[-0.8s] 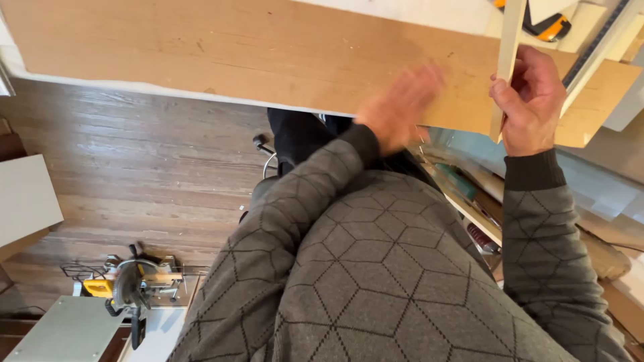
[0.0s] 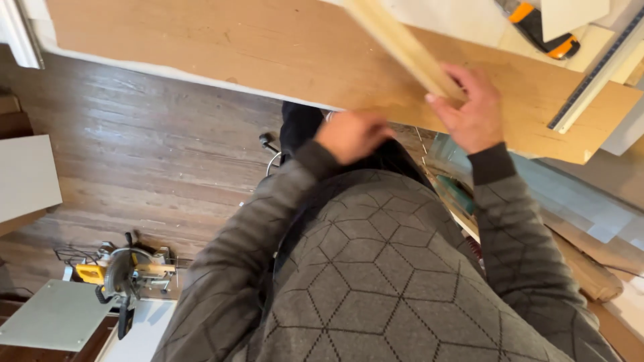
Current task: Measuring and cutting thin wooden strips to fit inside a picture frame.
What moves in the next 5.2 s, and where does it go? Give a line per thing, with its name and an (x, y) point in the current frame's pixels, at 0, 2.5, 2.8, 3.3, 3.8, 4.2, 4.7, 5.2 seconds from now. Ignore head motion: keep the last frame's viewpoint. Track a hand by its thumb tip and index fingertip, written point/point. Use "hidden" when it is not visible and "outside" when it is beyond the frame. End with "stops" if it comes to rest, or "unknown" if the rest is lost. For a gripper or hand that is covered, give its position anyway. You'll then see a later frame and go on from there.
mitered wooden frame molding: (401, 42) (248, 53) (254, 52) (252, 59) (257, 63) (253, 67) (258, 58) (258, 50)
thin white wooden strip: hidden hidden hidden (290, 61) (304, 56) (309, 51) stops
left hand: (391, 134)/(381, 130) (168, 38)/(159, 21) (159, 27)/(153, 18) (155, 54)/(140, 37) (165, 58)/(164, 45) (154, 68)/(152, 58) (155, 54)/(152, 43) (155, 43)/(148, 31)

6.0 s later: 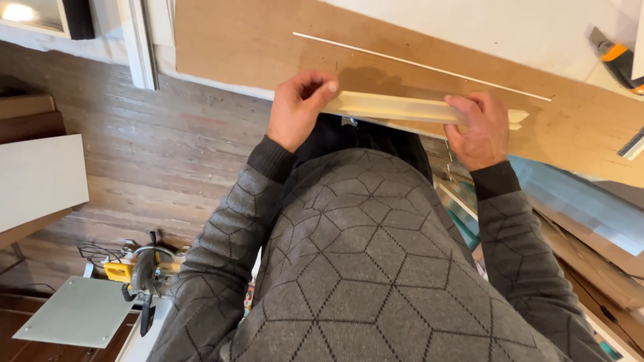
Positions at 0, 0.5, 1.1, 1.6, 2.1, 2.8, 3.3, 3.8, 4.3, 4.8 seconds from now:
mitered wooden frame molding: (425, 110) (422, 108) (406, 78) (402, 70) (400, 70) (398, 69) (398, 67) (399, 66) (401, 68) (407, 71)
left hand: (331, 87)/(329, 81) (285, 103)/(282, 108) (326, 126)/(333, 112) (360, 68)/(364, 53) (355, 68)/(357, 57) stops
right hand: (448, 118)/(449, 100) (450, 117)/(450, 98) (424, 101)/(433, 73) (420, 95)/(429, 66) (426, 97)/(435, 67) (426, 96)/(437, 67) (426, 95)/(437, 66) (427, 95)/(437, 66) (432, 96)/(443, 69) (454, 103)/(465, 75)

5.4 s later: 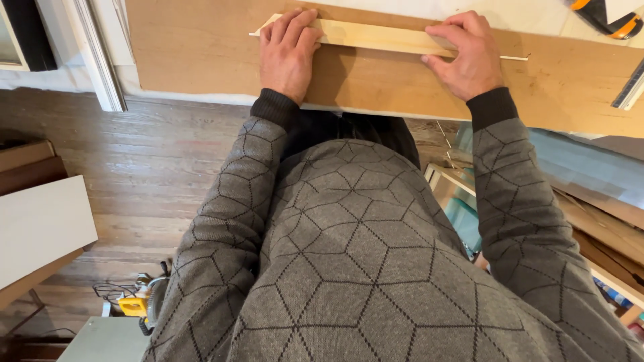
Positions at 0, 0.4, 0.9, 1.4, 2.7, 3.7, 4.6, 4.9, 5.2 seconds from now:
mitered wooden frame molding: (374, 37) (374, 34) (371, 33) (367, 32) (359, 32) (359, 27) stops
left hand: (317, 41)/(316, 33) (314, 41)/(316, 31) (315, 44)/(317, 30) (315, 45)/(317, 32) (318, 47)/(315, 27) (319, 44)/(317, 23) (334, 47)/(331, 21) stops
right hand: (429, 61)/(433, 36) (432, 56)/(437, 32) (429, 55)/(433, 32) (428, 56)/(431, 33) (483, 39)/(490, 22) (420, 49)/(430, 14) (413, 48)/(416, 20) stops

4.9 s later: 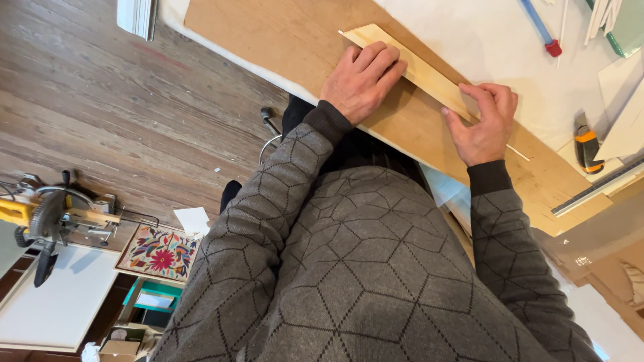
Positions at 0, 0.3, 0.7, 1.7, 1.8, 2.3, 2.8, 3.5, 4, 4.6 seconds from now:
mitered wooden frame molding: (423, 76) (423, 75) (422, 74) (420, 74) (421, 75) (439, 82) (444, 83) (474, 85) (437, 79) (432, 71)
orange and black utility knife: (587, 144) (587, 144) (587, 144) (587, 144) (587, 144) (587, 144) (589, 151) (471, 103) (284, 50) (295, 8)
left hand: (389, 80)/(400, 57) (389, 79)/(400, 57) (389, 78)/(399, 56) (388, 79)/(399, 55) (387, 78)/(399, 56) (391, 76)/(405, 55) (394, 71)/(407, 54) (425, 125)/(427, 83) (288, 86)/(272, 43) (280, 44)/(285, 4)
right hand: (445, 112)/(462, 93) (445, 112)/(461, 92) (444, 111)/(461, 91) (443, 111)/(460, 92) (443, 111)/(459, 92) (549, 136)/(567, 123) (570, 165)/(586, 150) (442, 110)/(442, 92) (395, 78)/(410, 66) (388, 74)/(403, 61)

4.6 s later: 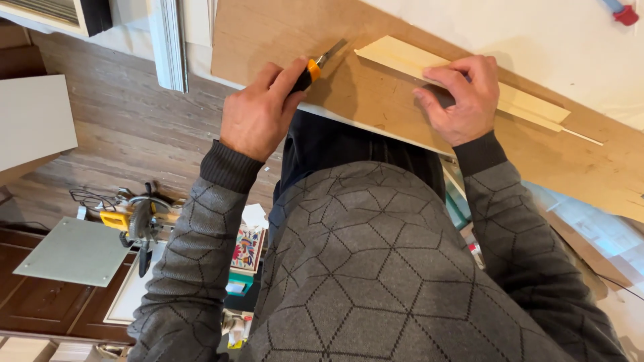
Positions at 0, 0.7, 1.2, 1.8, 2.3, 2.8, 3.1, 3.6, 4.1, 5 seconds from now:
left hand: (301, 95)/(300, 60) (292, 92)/(310, 63) (284, 81)/(308, 51) (284, 81)/(310, 47) (285, 86)/(308, 50) (283, 88)/(308, 53) (283, 88)/(308, 54) (280, 87)/(305, 54) stops
right hand: (417, 92)/(430, 79) (412, 91)/(428, 79) (412, 89)/(428, 77) (423, 78)/(428, 75) (422, 77)/(428, 75) (421, 78)/(427, 76) (422, 77)/(427, 77) (419, 79)/(424, 75) (367, 67)/(380, 51) (366, 66)/(381, 60)

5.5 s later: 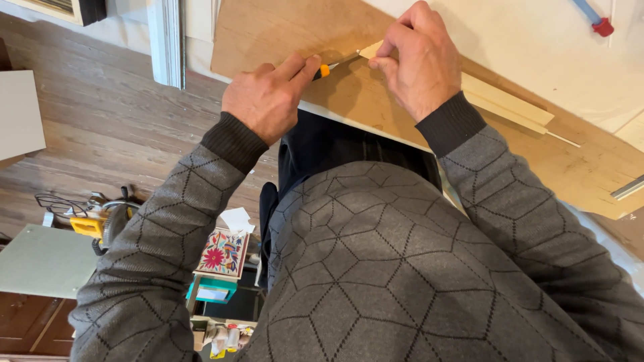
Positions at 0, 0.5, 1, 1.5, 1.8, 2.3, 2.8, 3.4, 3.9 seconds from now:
mitered wooden frame molding: (462, 85) (461, 84) (462, 81) (459, 80) (486, 73) stops
orange and black utility knife: (316, 73) (313, 73) (305, 78) (281, 69) (285, 71) (284, 72) (294, 82) (417, 95) (570, 89)
left hand: (289, 90)/(312, 58) (287, 93)/(308, 57) (281, 94)/(300, 61) (282, 87)/(275, 56) (288, 85)/(281, 57) (288, 89)/(281, 63) (294, 95)/(291, 67) (411, 119)/(415, 88) (413, 117)/(424, 92)
right hand: (372, 65)/(390, 60) (373, 65)/(388, 57) (372, 62)/(388, 58) (372, 68)/(387, 50) (419, 53)/(427, 39) (357, 51)/(365, 50) outside/(519, 11) (433, 142)/(447, 102) (552, 109)/(588, 87)

